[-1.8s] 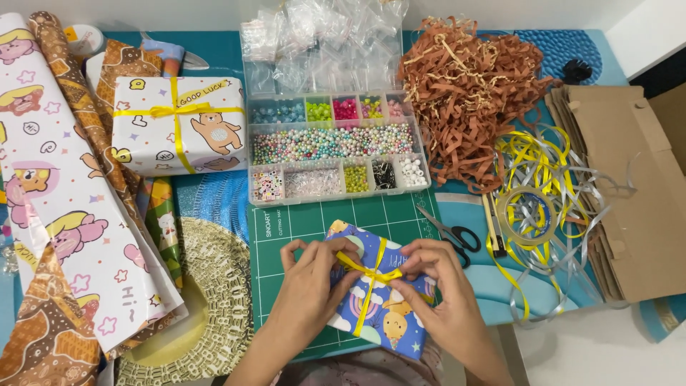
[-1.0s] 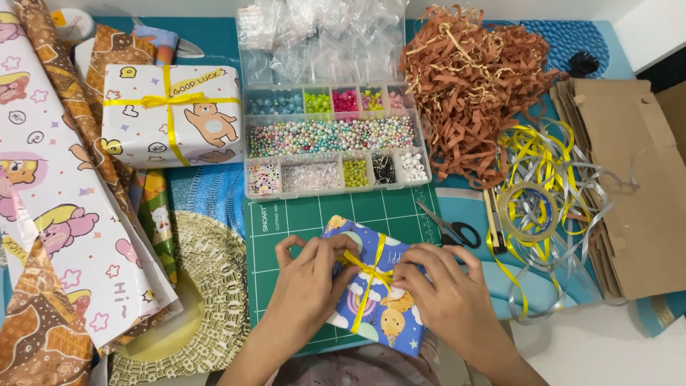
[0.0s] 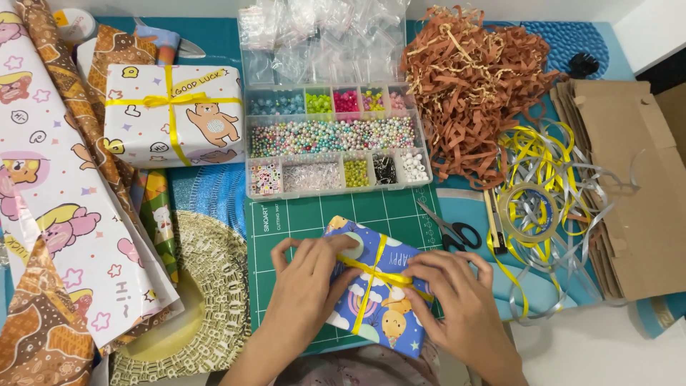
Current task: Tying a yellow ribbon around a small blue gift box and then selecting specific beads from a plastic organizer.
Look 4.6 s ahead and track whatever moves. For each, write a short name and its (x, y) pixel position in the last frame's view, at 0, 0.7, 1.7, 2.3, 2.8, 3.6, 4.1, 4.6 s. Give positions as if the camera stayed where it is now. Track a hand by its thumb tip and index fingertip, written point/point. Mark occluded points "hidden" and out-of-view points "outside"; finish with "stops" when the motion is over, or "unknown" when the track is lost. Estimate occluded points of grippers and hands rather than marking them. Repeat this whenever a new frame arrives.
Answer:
blue wrapped gift box: (377, 286) (377, 286) (373, 286) (321, 229) (181, 95) (155, 82) (159, 76) (159, 76)
yellow ribbon with bow: (373, 271) (374, 271) (375, 271) (323, 207) (179, 56) (150, 52) stops
left hand: (359, 269)/(350, 252) (338, 267)/(351, 249) (283, 293)/(306, 239) (225, 275)/(239, 209) outside/(97, 71) (87, 51)/(68, 54) (97, 49)/outside (301, 49)/(307, 36)
right hand: (406, 290)/(407, 275) (399, 286)/(405, 263) (455, 308)/(456, 261) (401, 227)/(390, 188) (269, 60)/(266, 42) (210, 53)/(218, 34) (236, 69)/(238, 54) (310, 240)/(311, 249)

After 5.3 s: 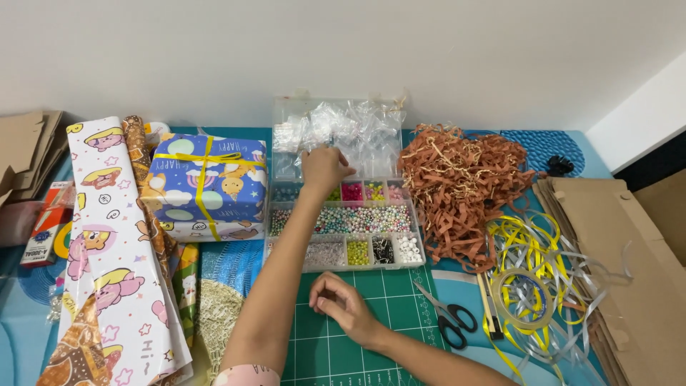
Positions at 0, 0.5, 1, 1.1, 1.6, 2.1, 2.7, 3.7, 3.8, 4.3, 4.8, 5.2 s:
small clear zip bag: hidden hidden (356, 149) (355, 149) (356, 175) (349, 284) (344, 297) (346, 308) stops
left hand: (358, 169)/(344, 169) (371, 169)/(367, 156) (360, 155)/(362, 149) (356, 157)/(358, 148) (367, 181)/(360, 165) (352, 290)/(361, 259) (353, 313)/(347, 278) (341, 288)/(369, 301) (342, 288)/(366, 299) stops
right hand: (316, 300)/(314, 305) (318, 304)/(316, 308) (320, 305)/(317, 311) (320, 305)/(317, 310) (318, 300)/(315, 294) (353, 285)/(342, 273) (349, 296)/(339, 286) (356, 292)/(353, 296) (358, 292)/(355, 297) (386, 251)/(378, 242) (379, 221)/(376, 224) (376, 224)/(376, 221)

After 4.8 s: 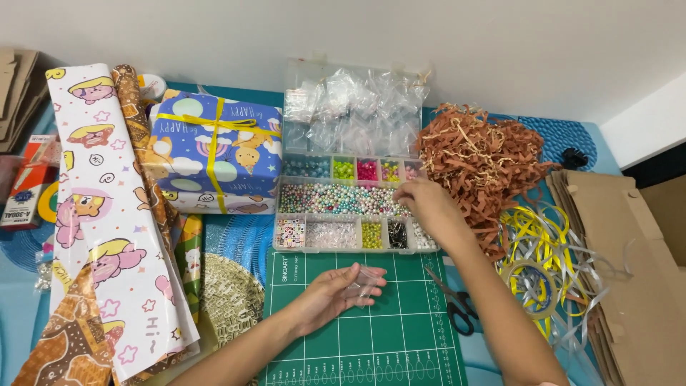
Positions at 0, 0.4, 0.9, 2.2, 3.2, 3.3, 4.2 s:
right hand: (398, 200)/(393, 202) (394, 201)/(394, 199) (384, 207)/(383, 198) (377, 269)/(367, 258) (400, 213)/(394, 198) (400, 212)/(396, 198) (379, 265)/(372, 257)

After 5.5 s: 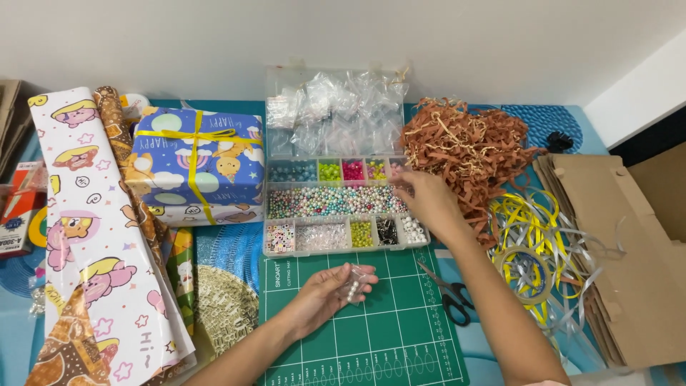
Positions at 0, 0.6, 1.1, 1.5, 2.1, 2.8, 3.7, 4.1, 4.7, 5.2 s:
white pearl bead: hidden hidden hidden (356, 262) (341, 338) (341, 338) (341, 338) (341, 338) (356, 289) (366, 258)
left hand: (352, 268)/(373, 271) (352, 268)/(374, 271) (353, 268)/(375, 270) (351, 269)/(370, 275) (352, 270)/(373, 269) (352, 268)/(375, 268) (350, 261)/(368, 268) (349, 261)/(366, 266) (343, 259)/(365, 257) (344, 256)/(366, 257)
right hand: (391, 192)/(389, 183) (378, 198)/(376, 194) (376, 226)/(368, 213) (368, 265)/(360, 260) (374, 219)/(363, 212) (357, 198)/(355, 189) (366, 260)/(357, 254) (370, 263)/(353, 245) (350, 372)/(329, 366) (374, 262)/(373, 248)

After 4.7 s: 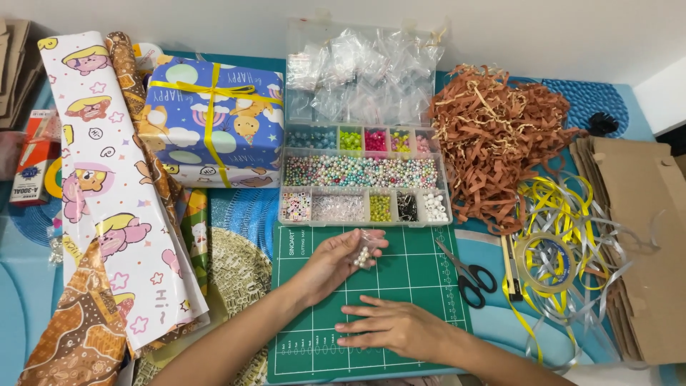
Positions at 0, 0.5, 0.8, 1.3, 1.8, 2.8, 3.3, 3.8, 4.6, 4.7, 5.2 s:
white pearl bead: (377, 270) (388, 238) hidden hidden hidden hidden hidden hidden hidden hidden hidden
right hand: (360, 347)/(339, 340) (392, 241)/(393, 226) (379, 239)/(373, 221) (398, 178)/(387, 170) (373, 183)/(371, 167) (388, 167)/(385, 156) (379, 174)/(384, 173) (376, 173)/(373, 159) (379, 210)/(381, 204) stops

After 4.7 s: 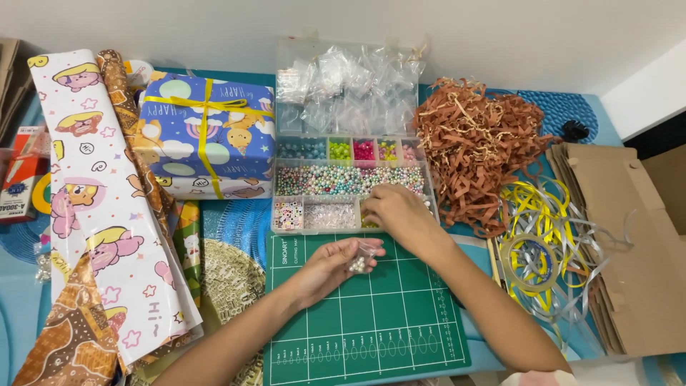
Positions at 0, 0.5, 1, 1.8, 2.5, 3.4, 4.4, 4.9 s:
right hand: (368, 221)/(371, 215) (369, 217)/(369, 216) (364, 219)/(369, 217) (371, 216)/(374, 211) (381, 236)/(376, 215) (391, 196)/(382, 188) (376, 254)/(366, 244) (375, 254)/(365, 238)

